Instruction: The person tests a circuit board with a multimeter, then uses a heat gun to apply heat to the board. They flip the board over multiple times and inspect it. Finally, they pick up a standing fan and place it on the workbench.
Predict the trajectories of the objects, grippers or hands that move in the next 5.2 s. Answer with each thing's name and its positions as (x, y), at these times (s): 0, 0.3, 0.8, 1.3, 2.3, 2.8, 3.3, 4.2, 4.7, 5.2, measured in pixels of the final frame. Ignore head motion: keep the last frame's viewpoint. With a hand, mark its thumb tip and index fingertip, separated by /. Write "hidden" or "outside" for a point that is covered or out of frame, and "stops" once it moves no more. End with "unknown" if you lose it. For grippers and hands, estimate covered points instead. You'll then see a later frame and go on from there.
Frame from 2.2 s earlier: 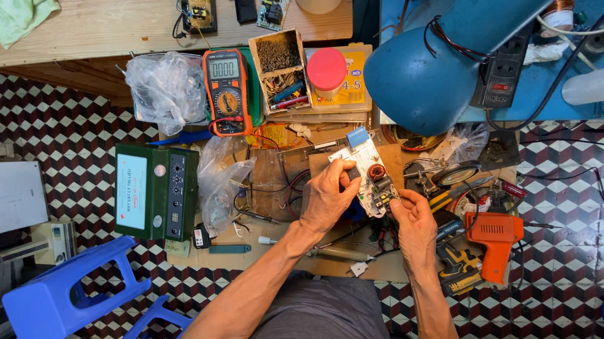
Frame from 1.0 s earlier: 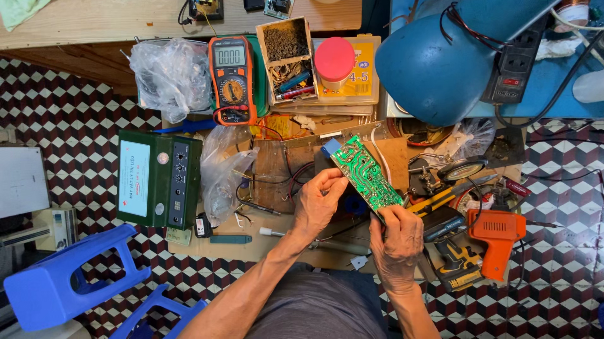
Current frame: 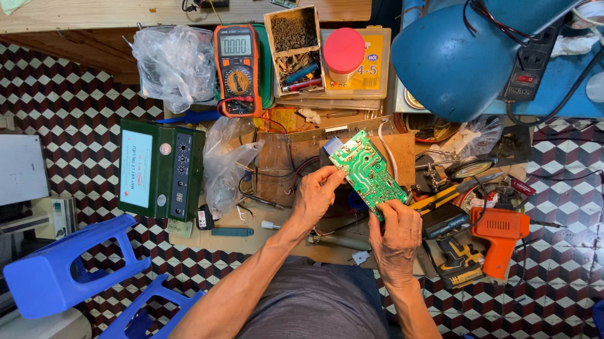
green and white circuit board: (368, 172) (368, 173) (369, 172) (370, 163) (377, 160) (378, 160) (378, 160) (369, 165) stops
left hand: (341, 172)/(344, 178) (340, 173)/(345, 181) (344, 171)/(345, 179) (357, 160)/(360, 161) (381, 171)/(375, 153) (384, 168)/(377, 151) (384, 169)/(378, 151) (374, 167)/(367, 155) (334, 164)/(334, 146) (347, 145)/(344, 133)
right hand: (373, 213)/(382, 203) (374, 212)/(383, 202) (377, 212)/(384, 203) (392, 205)/(398, 198) (403, 197)/(404, 193) (404, 197)/(403, 195) (405, 197)/(404, 195) (400, 196)/(396, 192) (399, 195)/(393, 192) (395, 193)/(388, 189)

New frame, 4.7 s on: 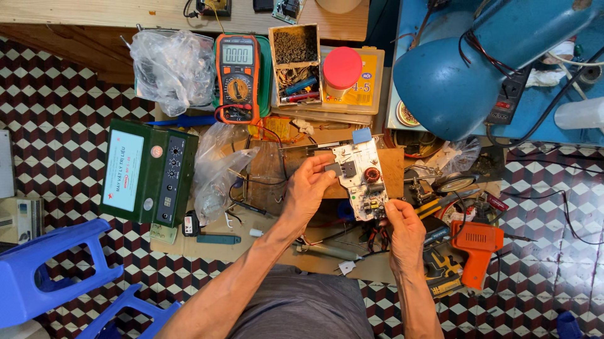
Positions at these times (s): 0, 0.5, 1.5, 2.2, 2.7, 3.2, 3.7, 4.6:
green and white circuit board: (361, 177) (365, 177) (372, 172) (378, 167) (377, 167) (376, 167) (376, 168) (367, 173)
left hand: (331, 174)/(331, 157) (344, 157)/(342, 145) (359, 147)/(359, 134) (362, 144)/(361, 131) (362, 144)/(361, 131) (363, 145)/(364, 132) (364, 147)/(365, 135) (347, 154)/(342, 145)
right hand: (390, 206)/(385, 202) (386, 204)/(380, 200) (383, 201)/(394, 191) (386, 199)/(401, 189) (382, 200)/(400, 189) (380, 202)/(398, 190) (380, 203)/(398, 190) (377, 208)/(387, 188)

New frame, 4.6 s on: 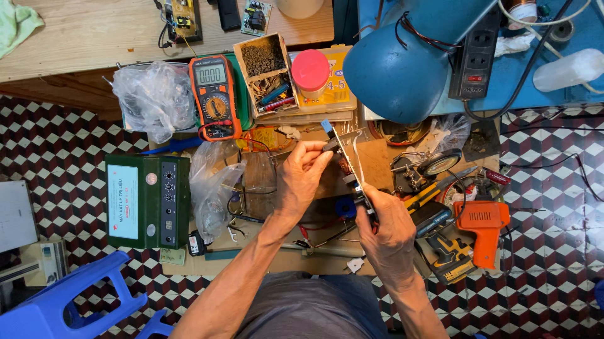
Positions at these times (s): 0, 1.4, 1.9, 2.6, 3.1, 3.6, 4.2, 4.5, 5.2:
green and white circuit board: (348, 172) (343, 183) (354, 185) (357, 199) (351, 194) (343, 199) (344, 194) (344, 190) (346, 188)
orange soldering gun: (483, 222) (483, 222) (507, 225) (523, 225) (519, 204) (467, 144) (466, 139) stops
left hand: (328, 156)/(323, 147) (336, 168)/(333, 155) (345, 173)/(341, 156) (341, 186)/(339, 168) (337, 181)/(335, 162) (330, 183)/(332, 165) (331, 180)/(331, 163) (331, 175)/(331, 160) (333, 173)/(333, 158)
right hand: (362, 206)/(366, 185) (349, 236)/(351, 218) (494, 259)/(527, 252) (514, 251)/(543, 243) (460, 223)/(465, 208) (411, 152)/(413, 157) (408, 149)/(411, 155) stops

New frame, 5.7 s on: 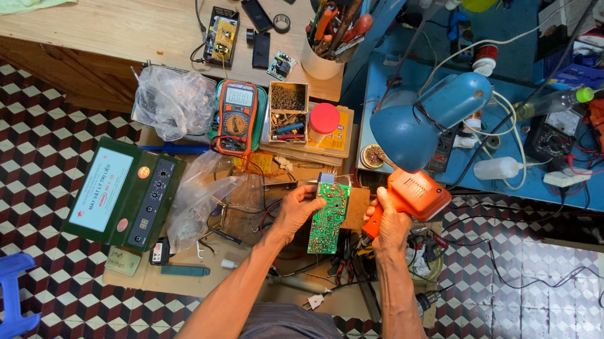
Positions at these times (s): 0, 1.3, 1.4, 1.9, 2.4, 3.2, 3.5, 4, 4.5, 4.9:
orange soldering gun: (413, 196) (371, 239) (370, 239) (369, 238) (369, 238) (366, 237) (368, 237) (364, 236) stops
right hand: (381, 192)/(380, 195) (337, 243)/(342, 237) (336, 243)/(342, 237) (336, 242)/(343, 235) (336, 242)/(342, 236) (333, 242)/(345, 232) (334, 241)/(341, 235) (332, 241)/(336, 234) stops

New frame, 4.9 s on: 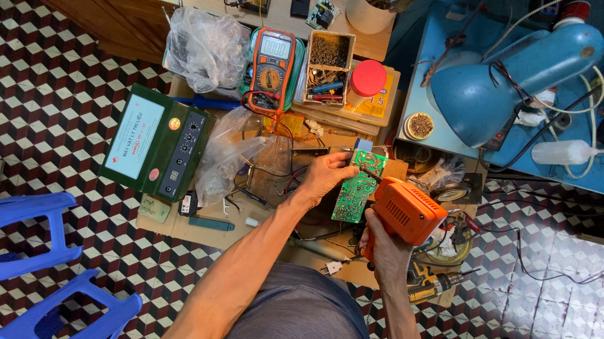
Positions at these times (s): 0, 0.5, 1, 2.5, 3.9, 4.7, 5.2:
left hand: (355, 171)/(355, 156) (355, 171)/(355, 156) (356, 170)/(354, 155) (359, 171)/(354, 151) (359, 171)/(353, 146) (352, 164)/(348, 140) (352, 164)/(350, 142)

